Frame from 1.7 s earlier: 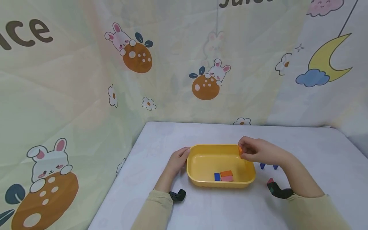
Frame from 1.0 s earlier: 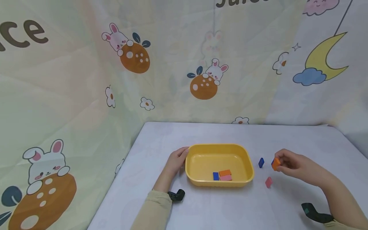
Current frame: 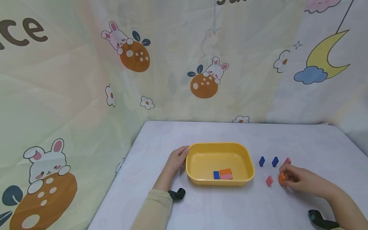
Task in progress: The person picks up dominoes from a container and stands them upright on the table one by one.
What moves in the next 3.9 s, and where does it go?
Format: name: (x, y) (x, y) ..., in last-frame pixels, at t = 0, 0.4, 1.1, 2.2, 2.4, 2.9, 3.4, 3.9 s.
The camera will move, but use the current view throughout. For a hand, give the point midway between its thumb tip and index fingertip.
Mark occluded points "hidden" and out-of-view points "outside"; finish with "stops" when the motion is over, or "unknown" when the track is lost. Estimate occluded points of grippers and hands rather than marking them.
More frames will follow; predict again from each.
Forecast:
orange domino: (282, 179) (282, 179) (274, 182) stops
orange domino: (225, 171) (225, 171) (225, 171) (225, 171) (225, 171) (220, 166) (215, 160) (216, 160)
right hand: (284, 181) (283, 183) (282, 184) (239, 162) (231, 163) (220, 173) (211, 160) (218, 165)

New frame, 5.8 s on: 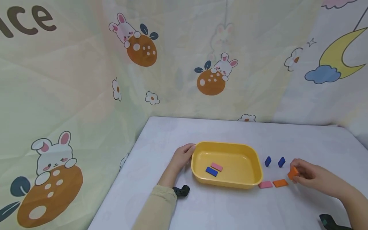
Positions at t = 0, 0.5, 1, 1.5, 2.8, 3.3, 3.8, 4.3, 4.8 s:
orange domino: (293, 172) (294, 180) stops
pink domino: (217, 167) (217, 167) (217, 167) (217, 167) (217, 167) (215, 166) (213, 162) (214, 150) (248, 143)
right hand: (292, 175) (296, 182) (296, 185) (297, 185) (226, 160) (219, 168) (216, 165) (217, 157) (249, 149)

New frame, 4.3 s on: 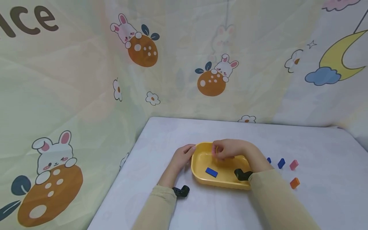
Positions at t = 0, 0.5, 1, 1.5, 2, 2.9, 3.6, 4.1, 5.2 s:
pink domino: (214, 151) (249, 144) (300, 163) (309, 178) (307, 182) stops
blue domino: (212, 172) (212, 172) (212, 172) (212, 172) (212, 172) (212, 172) (212, 172) (212, 172) (210, 163)
right hand: (217, 158) (249, 149) (300, 166) (311, 180) (308, 184) (307, 186) (281, 168) (221, 163) (213, 168)

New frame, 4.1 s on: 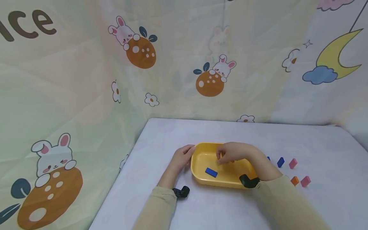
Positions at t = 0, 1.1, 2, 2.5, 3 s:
blue domino: (211, 172) (209, 164) (243, 147) (316, 163) (319, 177)
right hand: (221, 163) (212, 168) (245, 152) (315, 166) (320, 177)

